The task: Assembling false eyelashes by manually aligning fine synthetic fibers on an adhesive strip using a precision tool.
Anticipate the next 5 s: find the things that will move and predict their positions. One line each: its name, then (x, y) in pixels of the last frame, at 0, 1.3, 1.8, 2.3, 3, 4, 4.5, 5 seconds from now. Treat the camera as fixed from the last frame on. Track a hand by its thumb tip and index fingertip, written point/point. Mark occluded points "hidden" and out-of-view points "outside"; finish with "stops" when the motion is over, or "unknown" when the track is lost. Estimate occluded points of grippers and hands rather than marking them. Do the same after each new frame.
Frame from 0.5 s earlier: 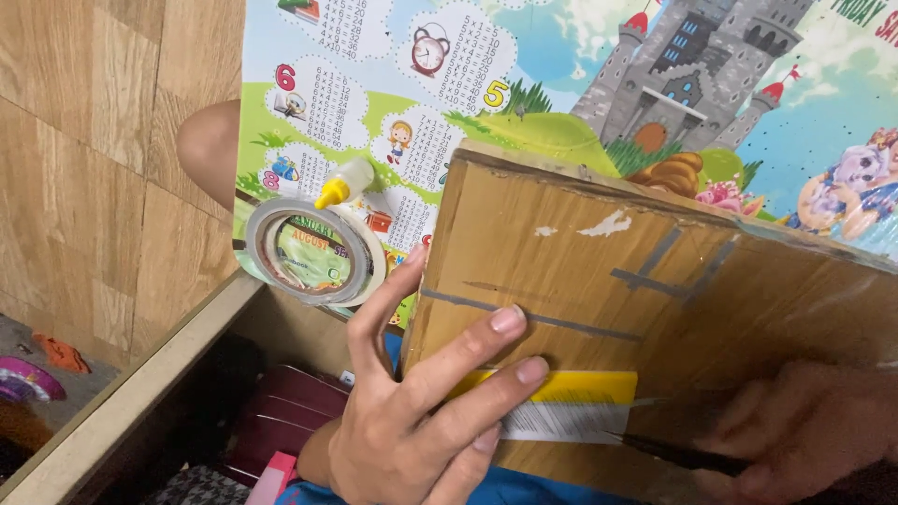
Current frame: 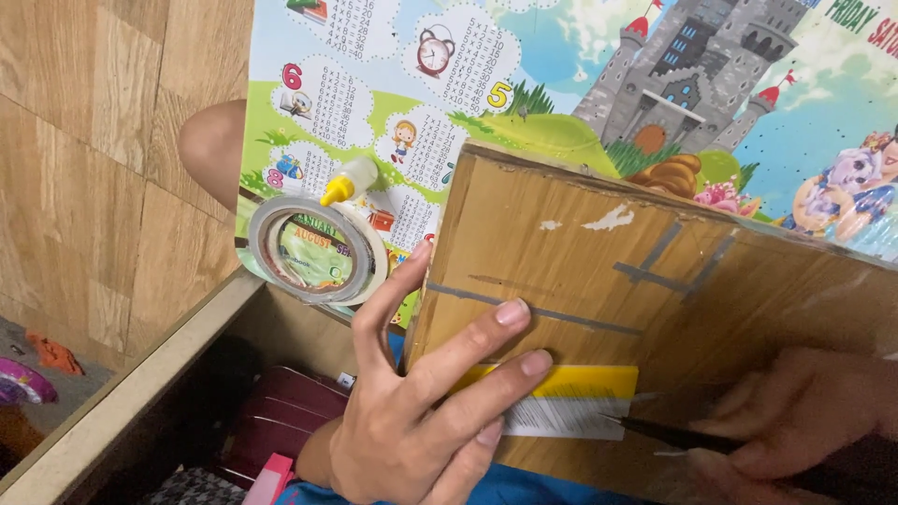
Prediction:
left hand: (484, 416)/(538, 360) (474, 408)/(549, 380) (510, 420)/(579, 402) (489, 420)/(570, 392) (481, 421)/(540, 381) (482, 424)/(538, 376) (489, 421)/(574, 393) (495, 426)/(578, 403)
right hand: (753, 475)/(749, 478) (689, 464)/(715, 457) (680, 461)/(683, 467) (693, 465)/(683, 481) (680, 460)/(687, 483) (676, 462)/(673, 503) (675, 459)/(692, 468) (691, 466)/(689, 469)

